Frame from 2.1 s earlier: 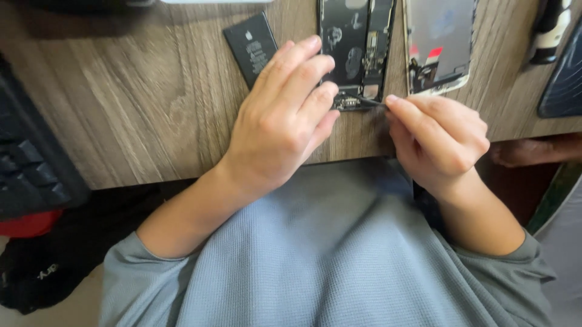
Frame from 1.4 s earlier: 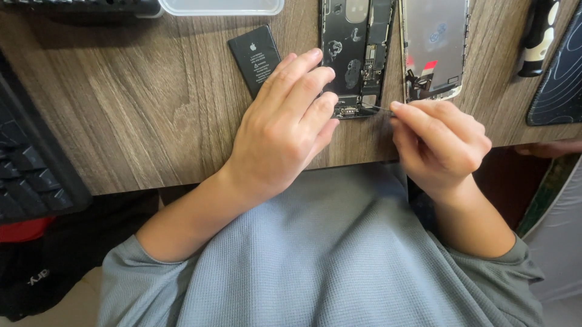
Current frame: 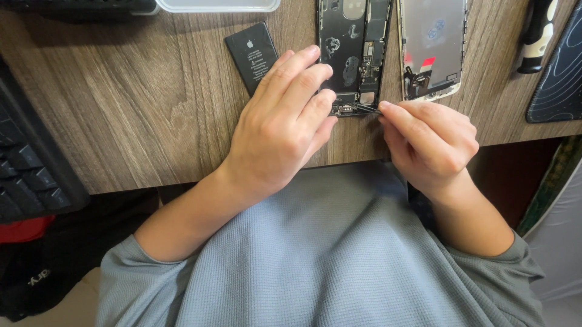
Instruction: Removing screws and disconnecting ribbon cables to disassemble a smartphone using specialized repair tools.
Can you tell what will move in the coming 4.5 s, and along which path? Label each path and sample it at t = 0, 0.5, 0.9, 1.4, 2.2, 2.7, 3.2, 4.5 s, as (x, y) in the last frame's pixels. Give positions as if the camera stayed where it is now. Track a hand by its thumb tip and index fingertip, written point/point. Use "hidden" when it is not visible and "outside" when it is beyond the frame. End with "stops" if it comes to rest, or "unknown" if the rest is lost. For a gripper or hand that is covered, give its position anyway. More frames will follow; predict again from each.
black curved tweezers: (373, 110) (373, 109) (385, 98) outside (294, 1) (351, 72) (390, 121) (386, 114)
opened black smartphone body: (352, 53) (352, 52) (354, 39) (339, 32) (335, 19) (351, 34) (350, 47) (355, 50)
left hand: (333, 102)/(326, 98) (331, 101)/(326, 98) (332, 100)/(325, 96) (323, 97)/(318, 101) (322, 98)/(320, 101) (330, 96)/(324, 95) (331, 97)/(329, 94) (348, 87)/(348, 96)
right hand: (391, 108)/(384, 107) (393, 108)/(386, 107) (410, 98)/(403, 98) outside outside (448, 101)/(445, 91) (403, 121)/(401, 120) (398, 114)/(394, 120)

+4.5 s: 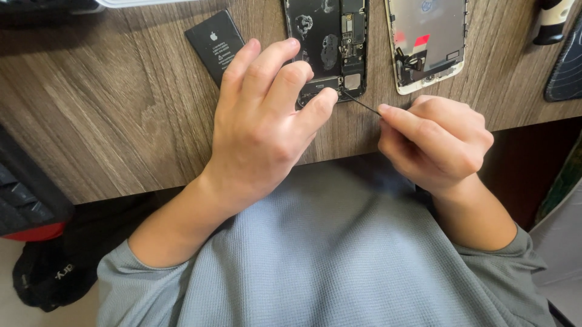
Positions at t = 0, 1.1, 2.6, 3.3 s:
black curved tweezers: (371, 109) hidden (476, 32) (476, 32)
black and white screwdriver: (552, 18) (552, 18) (538, 86) (433, 120)
opened black smartphone body: (327, 38) (326, 38) (317, 43) (319, 39)
left hand: (323, 81)/(325, 91) (324, 82)/(324, 93) (302, 84)/(306, 88) (306, 79)/(308, 84)
right hand: (389, 106)/(384, 112) (436, 128)/(419, 116) (578, 127)/(563, 153) (464, 126)/(482, 112)

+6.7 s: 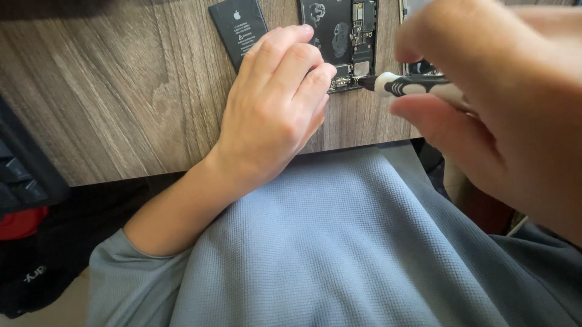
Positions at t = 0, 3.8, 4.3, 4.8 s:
opened black smartphone body: (339, 33) (329, 27) (334, 26) (328, 21)
left hand: (322, 69)/(325, 68) (308, 82)/(342, 73) (321, 74)/(328, 66) (317, 59)/(323, 57)

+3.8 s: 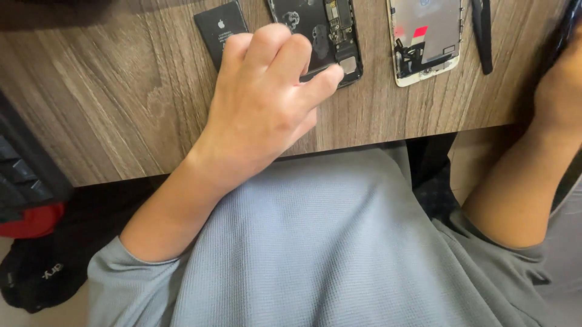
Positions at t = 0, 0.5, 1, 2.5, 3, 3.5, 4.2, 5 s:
black curved tweezers: (483, 35) (483, 35) hidden (360, 65) (359, 62) (364, 68) (365, 67) (388, 68)
left hand: (300, 82)/(332, 72) (313, 74)/(318, 65) (307, 59)/(312, 57) (309, 55)/(316, 41) (311, 52)/(315, 43) (310, 55)/(315, 44) (305, 53)/(312, 51) (305, 52)/(311, 52)

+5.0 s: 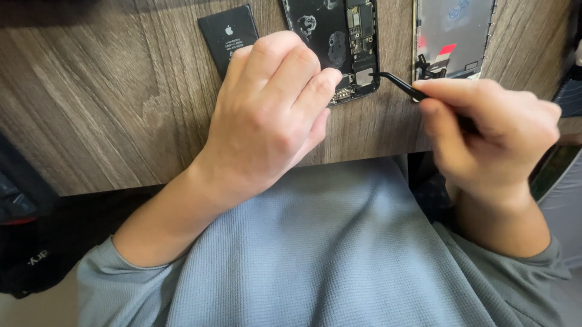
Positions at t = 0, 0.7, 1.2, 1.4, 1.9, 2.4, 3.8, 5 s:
black curved tweezers: (407, 88) (393, 99) (392, 96) (390, 97) (396, 104) (394, 103) (371, 74) (359, 60)
left hand: (321, 72)/(329, 73) (323, 71)/(324, 76) (325, 70)/(322, 78) (325, 70)/(324, 75) (326, 71)/(324, 77) (329, 73)/(325, 77) (298, 69)/(308, 87) (303, 76)/(315, 86)
right hand: (427, 93)/(421, 87) (413, 102)/(408, 98) (411, 92)/(402, 98) (409, 92)/(399, 99) (412, 110)/(407, 98) (415, 106)/(404, 101) (381, 39)/(376, 61) (373, 35)/(376, 44)

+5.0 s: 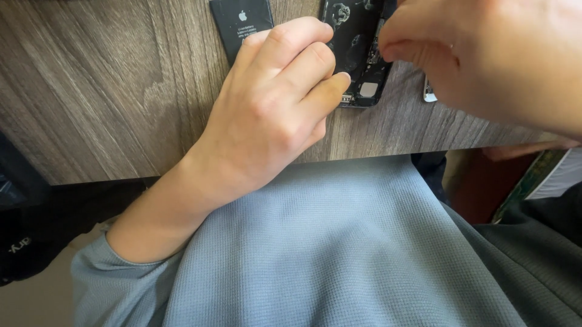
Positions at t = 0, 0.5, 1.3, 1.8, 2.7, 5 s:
black curved tweezers: (375, 56) (377, 61) (418, 70) (404, 72) (400, 69) (538, 32)
opened black smartphone body: (358, 44) (358, 43) (364, 40) (374, 39) (376, 41) (374, 24)
left hand: (323, 70)/(336, 81) (324, 68)/(333, 84) (323, 66)/(333, 86) (342, 61)/(346, 76) (338, 59)/(349, 76) (330, 83)/(361, 77)
right hand: (392, 31)/(393, 41) (397, 34)/(394, 51) (441, 46)/(430, 50) (419, 38)/(414, 60) (417, 38)/(411, 62) (514, 123)/(535, 100)

